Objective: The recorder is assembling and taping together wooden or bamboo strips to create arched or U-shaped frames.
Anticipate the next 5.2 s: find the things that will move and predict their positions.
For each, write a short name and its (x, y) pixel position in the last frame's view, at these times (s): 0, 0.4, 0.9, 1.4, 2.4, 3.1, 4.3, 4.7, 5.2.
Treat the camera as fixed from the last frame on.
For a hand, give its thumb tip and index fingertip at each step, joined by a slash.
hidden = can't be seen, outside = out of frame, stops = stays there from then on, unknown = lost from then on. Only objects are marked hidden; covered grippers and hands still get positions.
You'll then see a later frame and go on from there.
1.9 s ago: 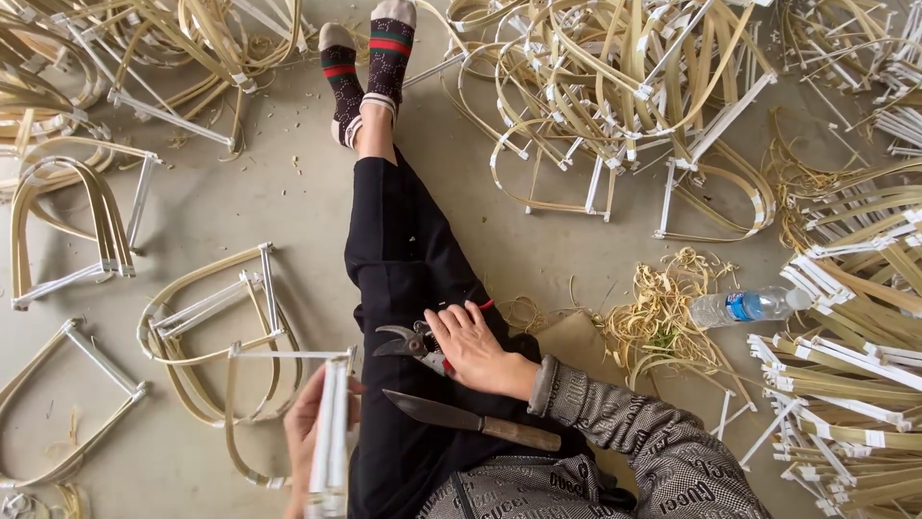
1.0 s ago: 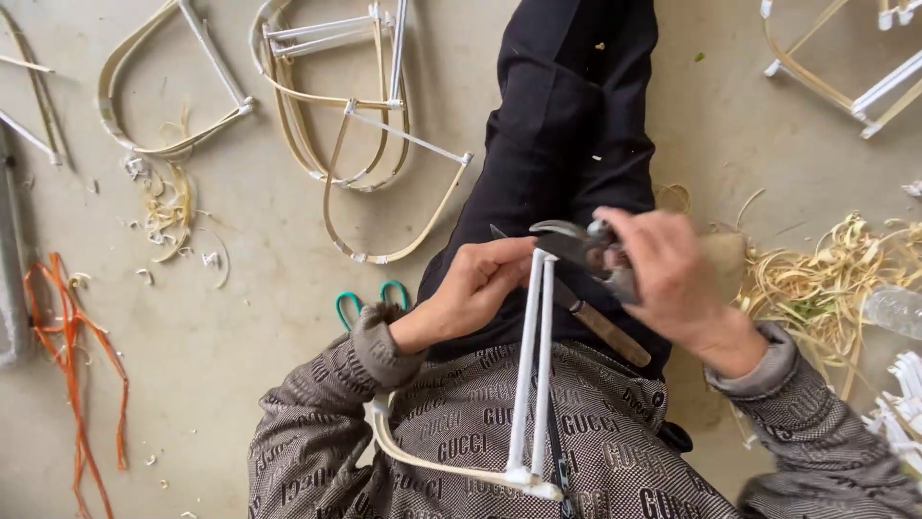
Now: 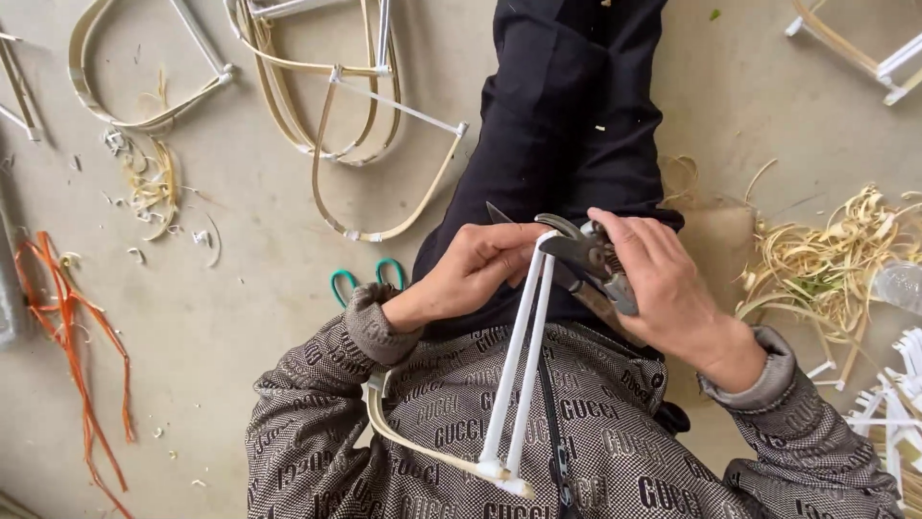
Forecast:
red-handled pruning shears: (594, 259) (792, 228) (589, 270) (583, 263) (601, 219) (587, 183) (583, 182) (578, 269) (579, 260)
U-shaped bamboo frame with white crossbars: (490, 375) (490, 370) (495, 374) (504, 379) (479, 310) (499, 401) (470, 351) (481, 352) (504, 370)
left hand: (533, 250)/(560, 231) (534, 249)/(561, 236) (536, 253)/(563, 236) (535, 265)/(565, 248) (549, 242)/(563, 203) (530, 305)/(548, 296) (501, 252)/(523, 233) (523, 256)/(546, 237) (529, 259)/(554, 240)
right hand: (597, 275)/(602, 203) (689, 228)/(714, 204) (604, 284)/(599, 210) (579, 265)/(591, 228) (553, 249)/(556, 192) (567, 300)/(569, 294) (589, 218)/(597, 153) (591, 287)/(584, 224) (577, 257)/(582, 231)

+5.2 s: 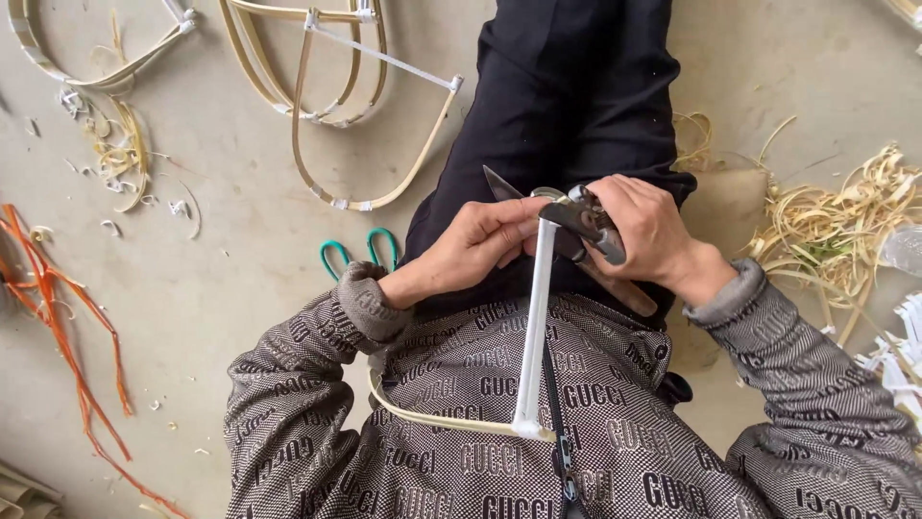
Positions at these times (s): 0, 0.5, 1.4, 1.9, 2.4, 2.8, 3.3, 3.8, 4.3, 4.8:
red-handled pruning shears: (588, 226) (599, 125) stops
U-shaped bamboo frame with white crossbars: (504, 346) (492, 109) (675, 173) (601, 113) (530, 129) (605, 15) (603, 18) (576, 146) (565, 153) (609, 127)
left hand: (533, 228)/(562, 205) (338, 62)/outside (527, 298)/(545, 267) (479, 254)/(496, 237) (455, 149)/(439, 85) (448, 163)/(464, 98) (515, 177)/(544, 133) (514, 237)/(523, 207) (511, 241)/(497, 235) (519, 210)/(511, 204)
right hand: (586, 221)/(593, 194) (626, 144)/(621, 83) (634, 108)/(632, 97) (667, 127)/(668, 105) (599, 263)/(641, 218) (669, 160)/(668, 141) (608, 185)/(621, 151) (582, 263)/(600, 232) (557, 270)/(573, 254) (562, 253)/(576, 209)

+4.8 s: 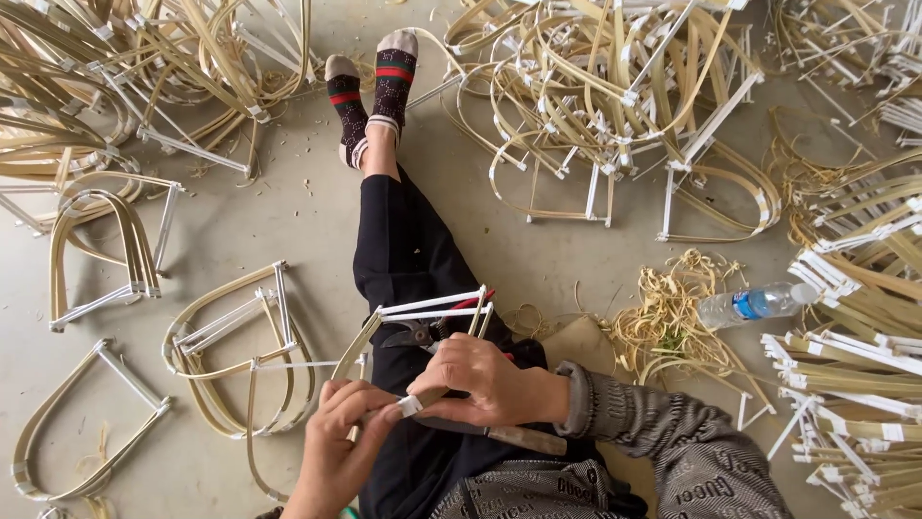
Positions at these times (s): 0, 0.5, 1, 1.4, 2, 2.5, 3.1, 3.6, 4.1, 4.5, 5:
red-handled pruning shears: (429, 336) (429, 336) (429, 336) (429, 336) (429, 336) (421, 346) (528, 296) (458, 349) (468, 323) (444, 354) (524, 305)
U-shaped bamboo frame with white crossbars: (418, 346) (417, 352) (415, 349) (349, 267) hidden hidden hidden hidden hidden hidden hidden
U-shaped bamboo frame with white crossbars: (295, 425) (295, 425) (295, 425) (295, 425) (295, 406) (302, 428) outside outside (394, 385) (417, 500) (417, 506)
left hand: (400, 414)/(394, 413) (403, 429)/(394, 434) (376, 376)/(363, 339) (249, 369)/(261, 335) (251, 391)/(225, 380) (247, 394)/(241, 373) (401, 407)/(410, 381) (413, 403)/(422, 381) (305, 420)/(283, 374) (418, 388)/(412, 357) (410, 392)/(413, 363)
right hand: (423, 421)/(416, 391) (409, 438)/(404, 416) (496, 304)/(498, 273) (480, 337)/(473, 312) (528, 232)/(522, 243) (463, 369)/(440, 308) (521, 310)/(518, 288) (465, 356)/(459, 316) (458, 371)/(450, 350) (437, 401)/(430, 371) (496, 317)/(496, 283)

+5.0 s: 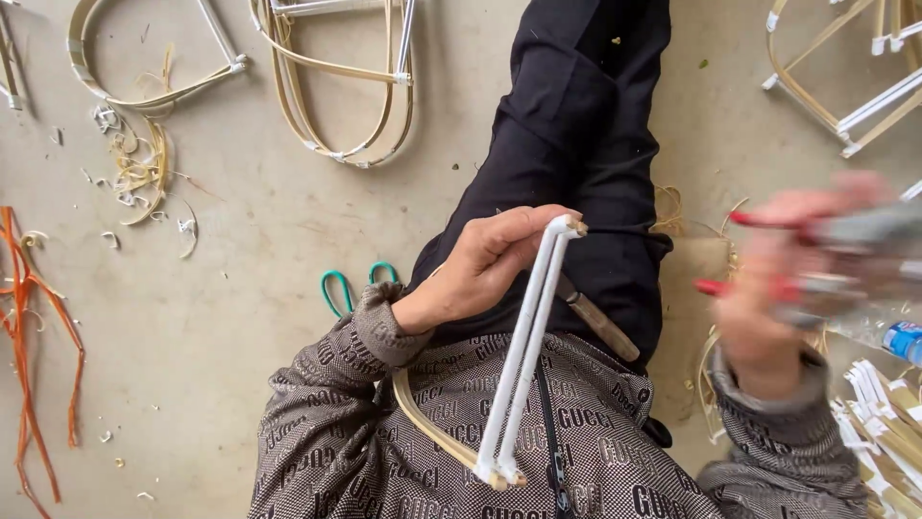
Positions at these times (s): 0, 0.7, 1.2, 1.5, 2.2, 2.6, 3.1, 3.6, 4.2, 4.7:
red-handled pruning shears: (828, 259) (588, 192) (588, 192) (588, 192) (588, 192) (575, 184) (615, 169) (715, 224) (697, 203) (638, 191)
U-shaped bamboo frame with white crossbars: (497, 360) (519, 179) (627, 180) (607, 178) hidden hidden hidden hidden hidden hidden
U-shaped bamboo frame with white crossbars: (334, 29) (334, 29) (334, 29) (334, 29) (307, 2) outside (323, 193) (462, 328) (475, 275) (546, 185)
left hand: (544, 240)/(571, 211) (402, 106)/(407, 62) (543, 282)/(569, 206) (521, 276)/(549, 238) (327, 76)/(334, 53) outside (305, 81)/(332, 42) (513, 196)/(540, 178) (470, 163)/(488, 134) (430, 211)/(461, 143)
right hand: (734, 231)/(783, 187) (607, 232)/(603, 170) (631, 196)/(626, 170) (628, 205)/(619, 177) (865, 72)/(854, 40) (552, 219)/(592, 130) (594, 203)/(603, 155) (675, 206)/(715, 167) (645, 217)/(666, 165) (595, 204)/(600, 171)

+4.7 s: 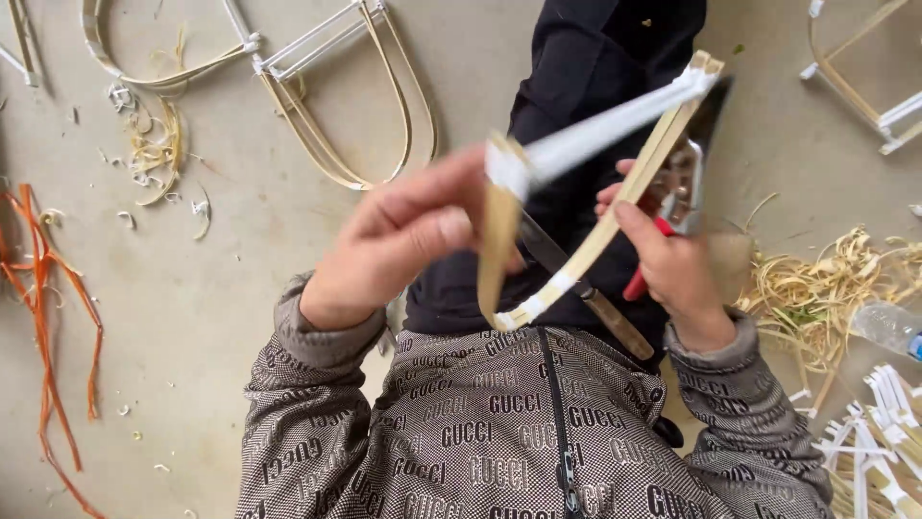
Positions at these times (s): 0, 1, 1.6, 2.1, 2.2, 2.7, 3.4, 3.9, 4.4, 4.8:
red-handled pruning shears: (674, 195) (898, 234) (601, 207) (601, 207) (601, 207) (601, 207) (601, 207) (601, 207) (671, 188) (611, 248)
U-shaped bamboo frame with white crossbars: (583, 187) (519, 350) (515, 190) hidden hidden hidden hidden hidden hidden hidden
U-shaped bamboo frame with white crossbars: (343, 98) (343, 98) (343, 98) (343, 98) (340, 119) (196, 97) (833, 316) (484, 307) (518, 343) (536, 335)
left hand: (460, 213)/(493, 140) (555, 212)/(584, 188) (428, 137)/(423, 96) (416, 149)/(392, 115) (397, 143)/(385, 115) (275, 220)/(268, 165) (496, 265)/(532, 249) (554, 210)/(576, 170) (540, 236)/(564, 217) (523, 230)/(548, 209)
right hand: (623, 205)/(629, 170) (762, 202)/(835, 158) (578, 249)/(567, 202) outside outside (611, 159)/(586, 129) (607, 191)/(599, 169) (561, 239)/(583, 189) (655, 201)/(677, 156) (615, 256)/(620, 202)

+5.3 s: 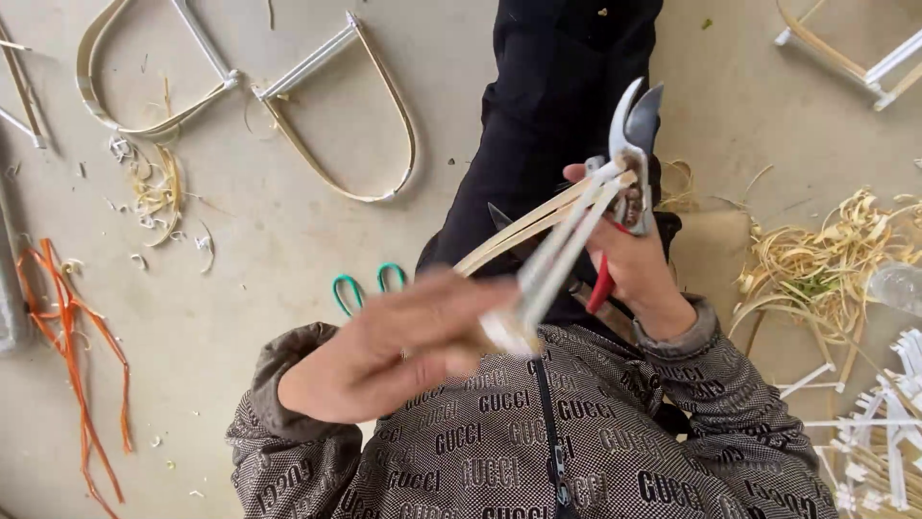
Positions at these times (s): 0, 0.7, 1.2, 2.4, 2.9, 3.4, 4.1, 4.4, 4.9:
red-handled pruning shears: (627, 187) (865, 236) (584, 191) (553, 155) stops
wooden-handled knife: (576, 285) (576, 285) (576, 285) (620, 226) (594, 259) (560, 318) (595, 250) (609, 239) (624, 287)
U-shaped bamboo frame with white crossbars: (547, 252) (470, 382) (454, 243) (140, 296) hidden (309, 245) hidden hidden (641, 179)
left hand: (457, 319)/(476, 242) (533, 228)/(560, 215) (381, 146)/(396, 121) (406, 196)/(369, 105) (401, 211)/(406, 110) (303, 147)/(222, 38) (507, 284)/(523, 212) (497, 287)/(512, 224) (428, 183)/(448, 152)
right hand: (579, 217)/(591, 167) (739, 202)/(819, 143) (563, 226)/(596, 141) (613, 181)/(602, 163) (570, 186)/(552, 146) (508, 259)/(490, 213) (593, 151)/(568, 121) (611, 151)/(584, 125) (588, 200)/(567, 190)

